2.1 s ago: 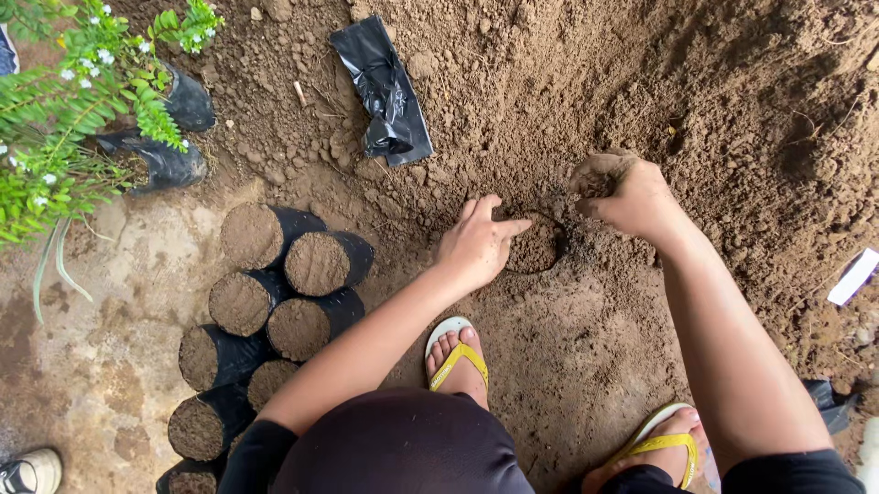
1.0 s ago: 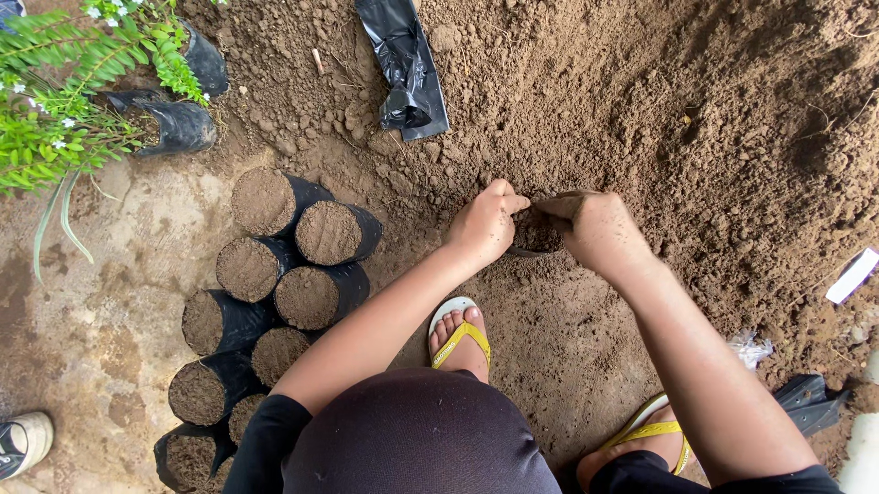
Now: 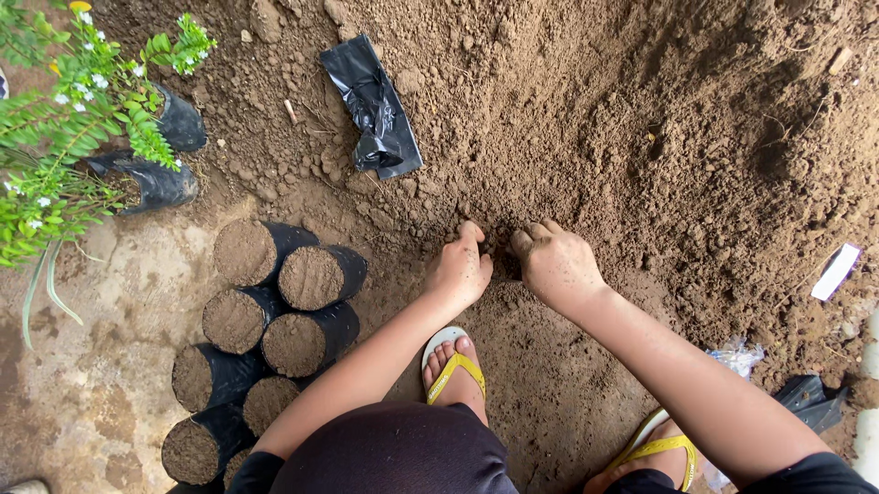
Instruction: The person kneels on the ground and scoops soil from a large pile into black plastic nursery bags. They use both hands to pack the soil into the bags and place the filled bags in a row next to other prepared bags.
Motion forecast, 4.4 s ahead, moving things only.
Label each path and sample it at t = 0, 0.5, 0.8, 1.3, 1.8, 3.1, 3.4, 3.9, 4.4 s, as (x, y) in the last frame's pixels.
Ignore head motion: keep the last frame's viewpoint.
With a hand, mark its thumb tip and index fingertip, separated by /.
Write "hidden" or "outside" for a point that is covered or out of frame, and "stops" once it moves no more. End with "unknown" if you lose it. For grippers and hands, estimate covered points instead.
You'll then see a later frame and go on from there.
soil-filled black nursery bag: (504, 258) (515, 249) (515, 245) (521, 244) (516, 255) (519, 261) (517, 261) (519, 251) (514, 249)
left hand: (485, 260)/(479, 241) (479, 258)/(485, 235) (478, 255)/(482, 232) (480, 248)/(494, 248) (480, 247)/(495, 237) (487, 259)/(475, 282) (483, 260)/(479, 275) stops
right hand: (531, 252)/(522, 244) (531, 53)/outside (516, 159)/(528, 115) (547, 188)/(558, 164) (522, 221)/(517, 202) (549, 239)/(549, 234) (537, 249)/(541, 246) (542, 257)/(548, 257) (540, 253)/(540, 234)

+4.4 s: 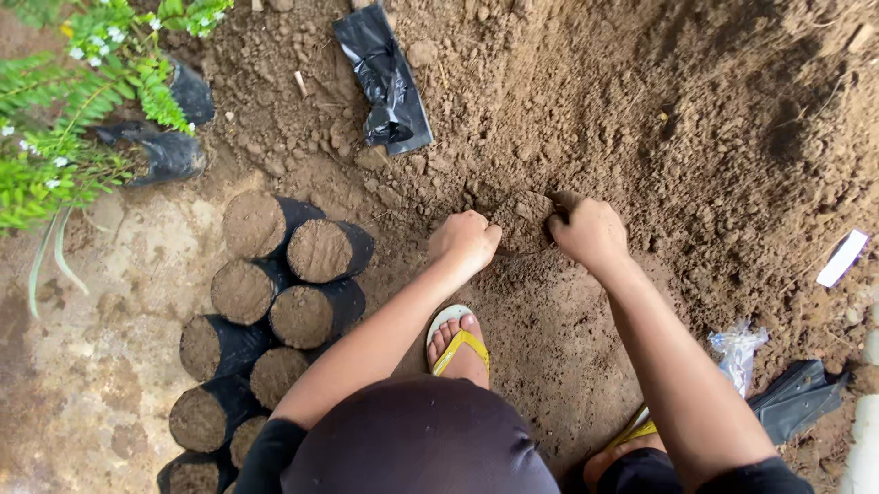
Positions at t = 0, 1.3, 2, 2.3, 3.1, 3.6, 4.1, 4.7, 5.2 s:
soil-filled black nursery bag: (523, 224) (523, 224) (518, 220) (518, 227) (523, 226) (529, 228) (522, 231) (523, 231) (515, 242)
left hand: (485, 233)/(482, 249) (466, 224)/(474, 226) (490, 261)/(498, 192) (488, 258)/(499, 195) (490, 258)/(513, 189) (494, 257)/(516, 189) (481, 269)/(504, 207) (487, 229)/(497, 211) (495, 231)/(492, 223)
right hand: (550, 228)/(550, 210) (595, 213)/(581, 205) (553, 261)/(536, 199) (544, 274)/(545, 213) (529, 255)/(531, 190) (538, 250)/(537, 192) (558, 204)/(567, 129) (578, 201)/(579, 178) (509, 222)/(502, 204)

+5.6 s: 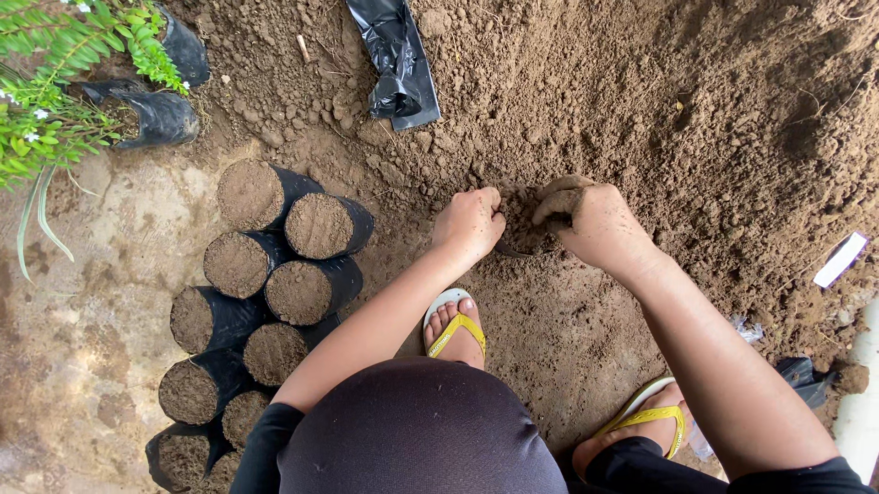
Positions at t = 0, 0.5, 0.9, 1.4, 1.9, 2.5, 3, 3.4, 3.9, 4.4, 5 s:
right hand: (547, 221)/(537, 218) (531, 241)/(524, 237) (531, 241)/(521, 233) (502, 265)/(504, 232) (512, 252)/(539, 188) (495, 271)/(512, 215) (499, 275)/(531, 202) (574, 211)/(577, 205) (576, 204)/(567, 188) (572, 212)/(572, 199) (614, 185)/(618, 170)

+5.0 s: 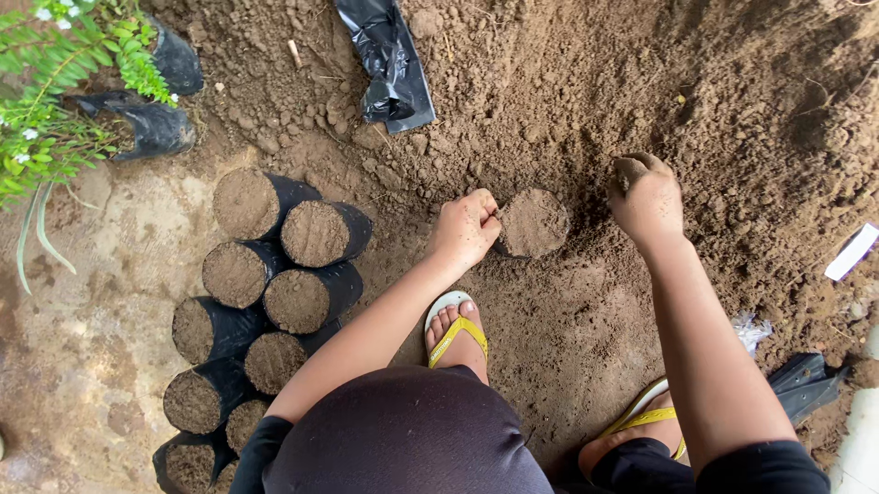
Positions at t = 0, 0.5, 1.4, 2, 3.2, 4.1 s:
left hand: (493, 222)/(492, 221) (488, 223)/(490, 223) (488, 223)/(490, 223) (485, 216)/(495, 211) (537, 261)/(519, 183) (515, 271)/(507, 192)
right hand: (613, 182)/(616, 167) (610, 207)/(602, 199) (499, 260)/(520, 216) (516, 253)/(552, 183) (614, 175)/(533, 167) (575, 183)/(537, 191)

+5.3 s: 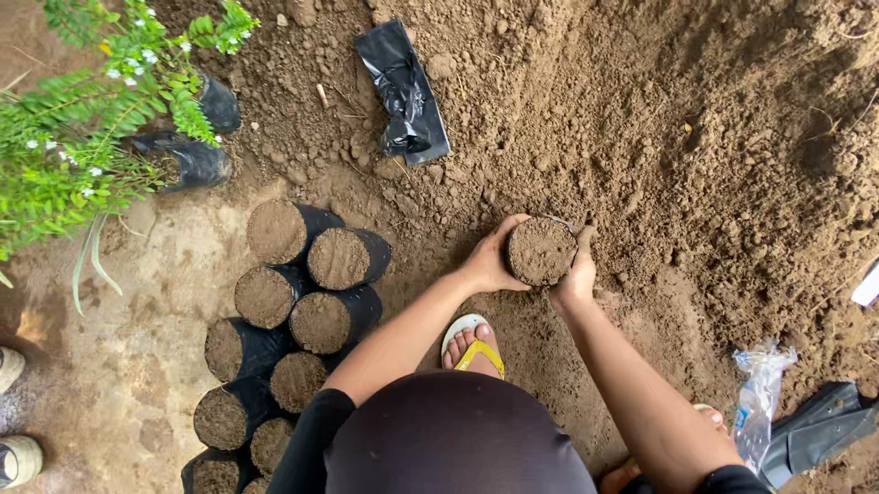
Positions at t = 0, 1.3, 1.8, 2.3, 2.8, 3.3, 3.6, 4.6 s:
soil-filled black nursery bag: (541, 251) (209, 212) (223, 234) stops
stack of flat black plastic bags: (404, 93) (404, 93) (404, 93) (408, 85) (484, 140) (545, 238) (545, 252) (461, 222)
left hand: (529, 295)/(526, 218) (248, 229)/(182, 227) (244, 266)/(199, 235) (393, 143)/(427, 84) (452, 162)/(465, 151) (578, 255)/(548, 228) (565, 289)/(552, 249) (463, 241)/(457, 222)
right hand: (592, 213)/(563, 226) (573, 262)/(558, 258) (580, 250)/(579, 242) (554, 253)/(555, 250) (512, 251)/(547, 177) (566, 215)/(573, 233) (631, 208)/(559, 232) (594, 277)/(610, 269)

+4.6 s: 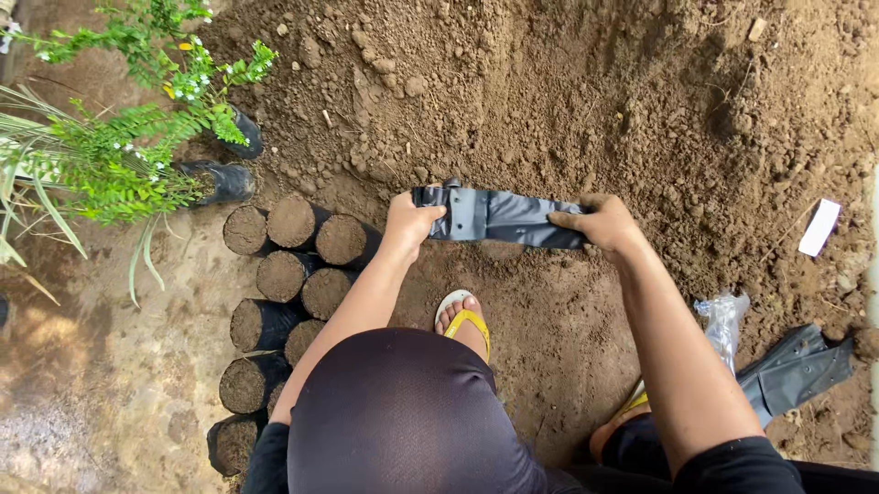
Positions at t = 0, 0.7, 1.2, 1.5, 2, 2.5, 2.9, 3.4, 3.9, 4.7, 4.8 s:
stack of flat black plastic bags: (450, 213) (387, 141) stops
empty black nursery bag: (536, 221) (525, 188) (523, 200) (526, 183) (464, 156) (458, 134) (453, 124) (459, 173) (458, 180) (463, 175) (464, 183)
left hand: (446, 210)/(441, 197) (534, 160)/(515, 164) (489, 174)/(489, 170) (483, 175)/(516, 183) (432, 152)/(440, 143) (429, 145)/(435, 128) (418, 138)/(429, 125) (438, 161)/(434, 163) (437, 177)/(431, 184) (436, 168)/(438, 177) (440, 176)/(441, 183)
right hand: (549, 221)/(564, 217) (541, 161)/(558, 152) (538, 197)/(543, 173) (545, 181)/(541, 160) (508, 315)/(502, 312) (505, 188)/(518, 174) (450, 225)/(452, 206) (469, 89)/(492, 31) (512, 152)/(499, 151) (482, 78)/(492, 34) (491, 122)/(496, 79)

